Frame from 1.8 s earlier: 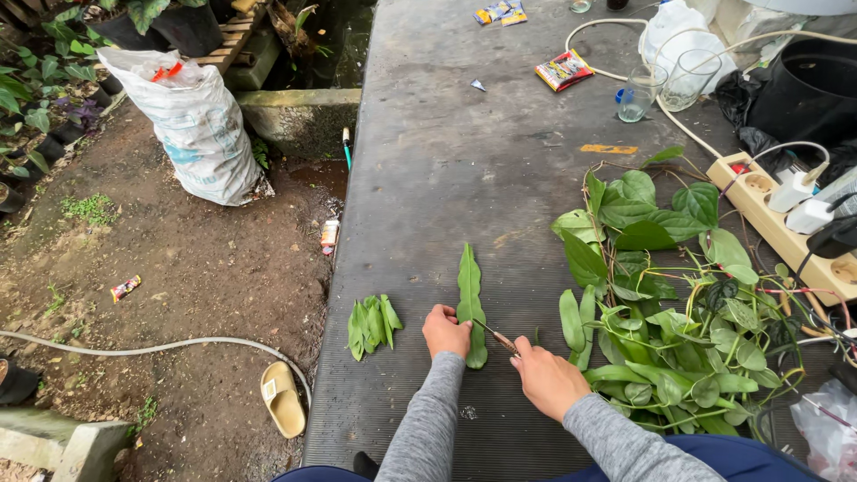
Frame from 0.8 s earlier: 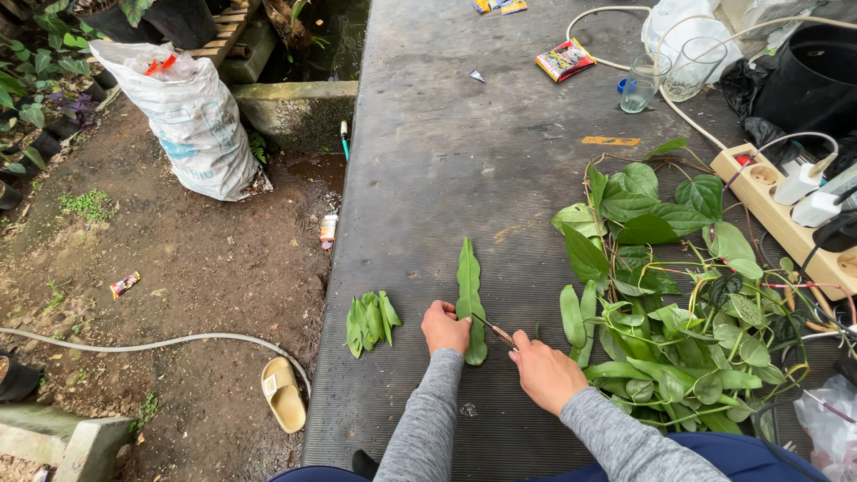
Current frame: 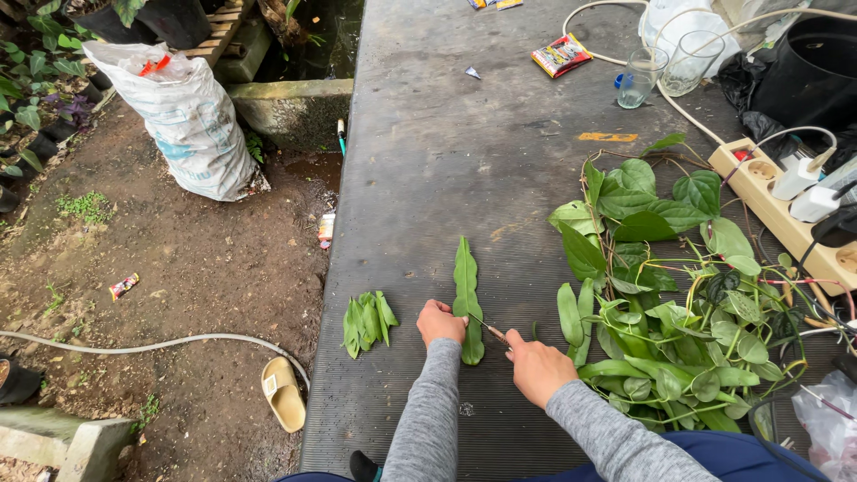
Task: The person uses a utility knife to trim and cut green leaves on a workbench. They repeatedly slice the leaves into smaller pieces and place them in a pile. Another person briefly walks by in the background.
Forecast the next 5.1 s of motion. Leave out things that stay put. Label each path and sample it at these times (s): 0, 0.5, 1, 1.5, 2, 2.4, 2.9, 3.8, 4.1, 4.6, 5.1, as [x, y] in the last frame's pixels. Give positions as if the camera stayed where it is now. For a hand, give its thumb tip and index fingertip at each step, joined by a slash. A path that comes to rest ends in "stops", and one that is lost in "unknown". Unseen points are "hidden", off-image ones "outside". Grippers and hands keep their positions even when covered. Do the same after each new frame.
utility knife: [497, 333] [506, 339] [521, 333] [533, 188] [507, 325] [499, 335] [501, 334] [506, 338] [514, 339] [517, 292] [518, 294]
left hand: [468, 317]/[450, 310] [466, 314]/[446, 308] [480, 327]/[460, 311] [462, 307]/[462, 291] [470, 315]/[452, 314] [468, 322]/[452, 323] [468, 322]/[452, 325] [466, 321]/[450, 323] [469, 323]/[453, 320] [396, 299]/[384, 287] [475, 280]/[458, 277]
right hand: [511, 353]/[515, 346] [521, 357]/[526, 347] [539, 349]/[545, 344] [549, 226]/[560, 220] [518, 343]/[526, 335] [513, 354]/[521, 345] [513, 352]/[522, 348] [521, 359]/[526, 350] [526, 351]/[534, 346] [520, 313]/[526, 323] [524, 315]/[533, 319]

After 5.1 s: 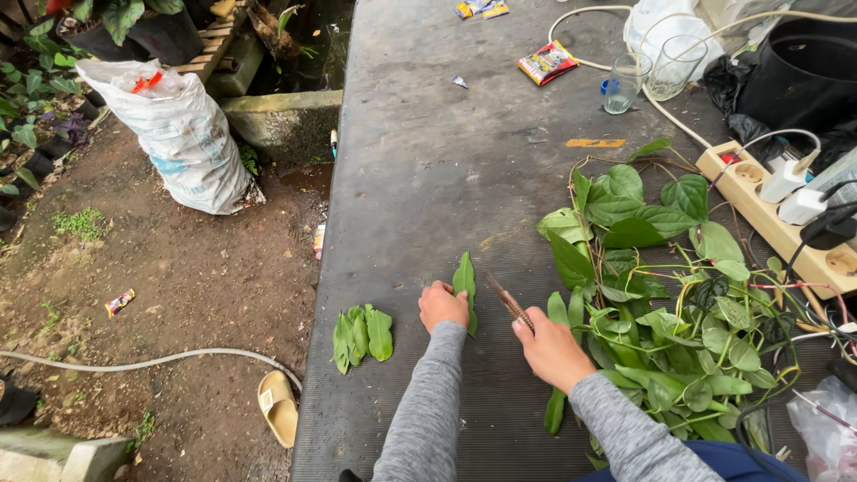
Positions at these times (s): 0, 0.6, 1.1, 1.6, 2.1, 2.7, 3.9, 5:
utility knife: [510, 303] [493, 330] [494, 333] [493, 333] [491, 332] [496, 335] [505, 312] [487, 328]
wavy-edged green leaf: [465, 288] [463, 312] [462, 314] [462, 313] [461, 313] [461, 313] [453, 301] [456, 307]
left hand: [467, 289]/[450, 286] [462, 312]/[449, 311] [461, 313]/[451, 312] [462, 315]/[451, 314] [460, 313]/[450, 313] [461, 312]/[449, 313] [448, 311]/[439, 288] [451, 327]/[449, 301]
right hand: [516, 323]/[525, 328] [504, 347]/[516, 346] [503, 350]/[516, 349] [506, 352]/[514, 346] [504, 349]/[511, 344] [511, 354]/[518, 349] [513, 331]/[525, 332] [499, 344]/[511, 341]

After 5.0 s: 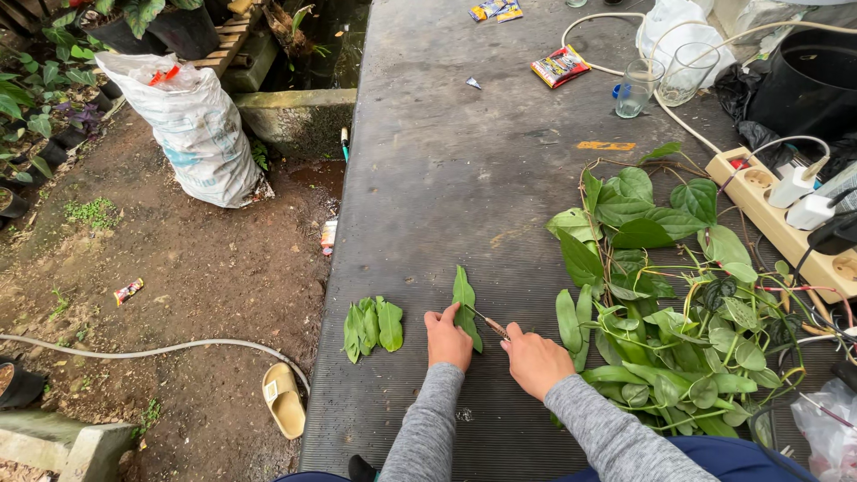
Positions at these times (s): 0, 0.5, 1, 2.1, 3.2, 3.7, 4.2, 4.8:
utility knife: [494, 327] [493, 329] [502, 334] [526, 289] [435, 309] [473, 294] [589, 224] [540, 261]
wavy-edged green leaf: [465, 305] [464, 306] [465, 305] [422, 282] hidden hidden hidden hidden
smooth pointed green leaf: hidden hidden hidden hidden [597, 329] [647, 306] [511, 295] [503, 327]
left hand: [458, 325]/[457, 300] [464, 330]/[459, 305] [465, 326]/[453, 301] [424, 289]/[410, 276] [627, 348]/[608, 346] [642, 305]/[632, 295] [503, 290]/[503, 269] [505, 318]/[507, 312]
right hand: [505, 343]/[517, 340] [506, 346]/[514, 343] [514, 351]/[521, 345] [537, 309]/[547, 313] [452, 338]/[453, 311] [482, 321]/[482, 281] [572, 252]/[573, 243] [525, 286]/[528, 292]

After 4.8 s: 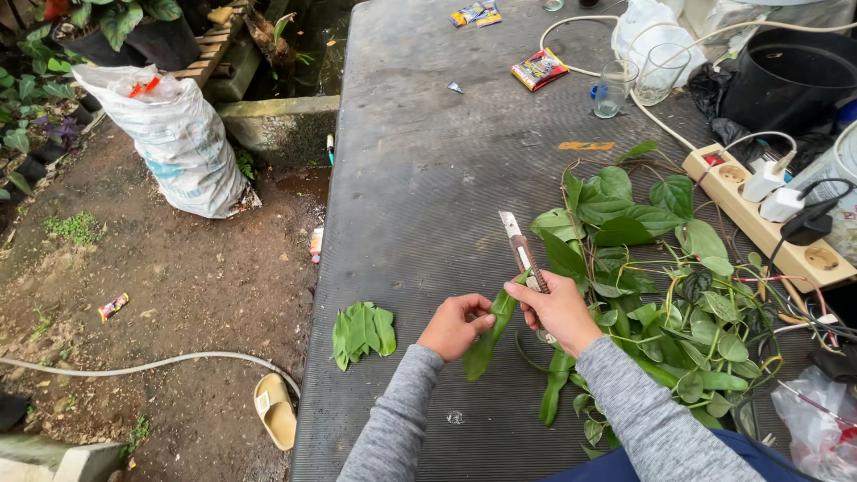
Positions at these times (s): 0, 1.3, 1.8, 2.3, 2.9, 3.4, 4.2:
utility knife: [525, 261] [496, 321] [496, 328] [490, 332] stops
smooth pointed green leaf: [491, 328] [455, 319] [461, 322] stops
left hand: [493, 319]/[495, 313] [447, 320]/[447, 295] [455, 327]/[455, 293] stops
right hand: [511, 287]/[514, 292] [506, 337]/[516, 334] [508, 344]/[520, 341] [503, 350]/[515, 348] stops

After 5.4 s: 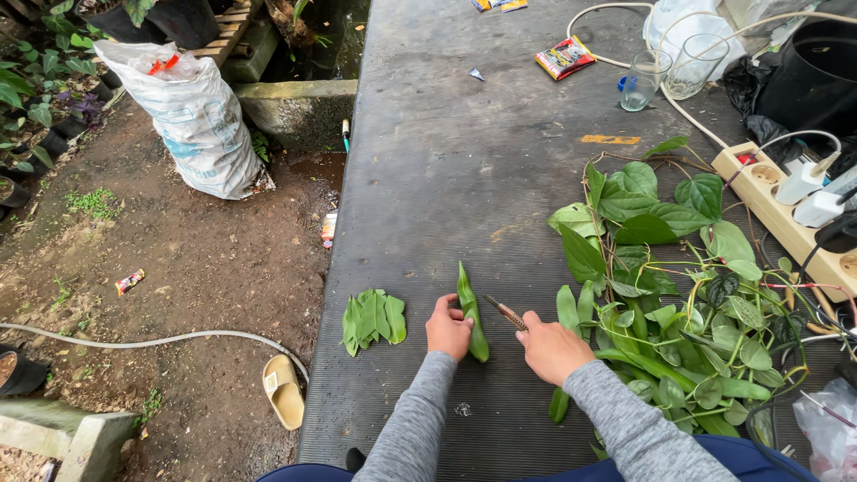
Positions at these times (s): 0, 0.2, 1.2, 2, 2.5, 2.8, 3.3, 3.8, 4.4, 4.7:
utility knife: [509, 315] [500, 323] [497, 326] [498, 325] [498, 327] [498, 327] [498, 327] [507, 331] [551, 287] [542, 293]
smooth pointed green leaf: [470, 312] [467, 311] [469, 311] [470, 312] [470, 311] [470, 312] [470, 312] [468, 311] [462, 309] [456, 292]
left hand: [474, 316]/[459, 291] [465, 321]/[447, 294] [467, 323]/[462, 299] [469, 323]/[463, 299] [468, 322]/[463, 298] [469, 323]/[464, 299] [468, 323]/[463, 299] [468, 321]/[456, 309] [472, 340]/[465, 329] [465, 291]/[443, 280]
right hand: [521, 333]/[533, 333] [511, 341]/[523, 340] [510, 343]/[521, 341] [512, 343]/[523, 341] [512, 342]/[521, 338] [514, 343]/[523, 340] [513, 345]/[519, 339] [522, 348]/[528, 341] [562, 306]/[573, 305] [554, 311]/[565, 308]

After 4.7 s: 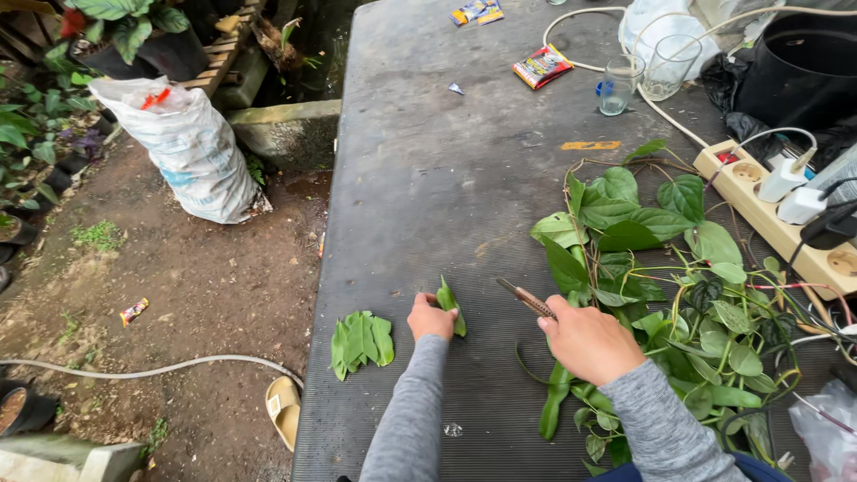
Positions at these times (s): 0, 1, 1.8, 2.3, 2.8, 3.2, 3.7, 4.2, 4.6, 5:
utility knife: [532, 303] [399, 357] [397, 357] [582, 221] [547, 250] [530, 296] [520, 300] [617, 278] [528, 324] [506, 344]
long narrow green leaf: [561, 379] [579, 355] [595, 277] [484, 311] [443, 307] [446, 308] [453, 306] [450, 334] [468, 318] [472, 315]
oblong pale green leaf: [553, 329] [553, 329] [553, 329] [553, 329] [553, 329] [550, 346] [528, 345] [632, 344] stops
left hand: [459, 303]/[437, 293] [548, 325]/[537, 307] [553, 261]/[540, 265] [454, 269]/[448, 274] [435, 324]/[424, 316] [445, 335]/[431, 329] [433, 330]/[434, 320] [445, 284]/[445, 283] [440, 305]/[430, 287] [471, 329]/[460, 328]
right hand: [544, 321]/[556, 317] [421, 389]/[427, 356] [412, 384]/[417, 353] [574, 249]/[574, 236] [542, 273]/[547, 276] [522, 312]/[530, 305] [515, 322]/[519, 316] [627, 307]/[636, 298] [540, 346]/[553, 342] [516, 366]/[523, 355]

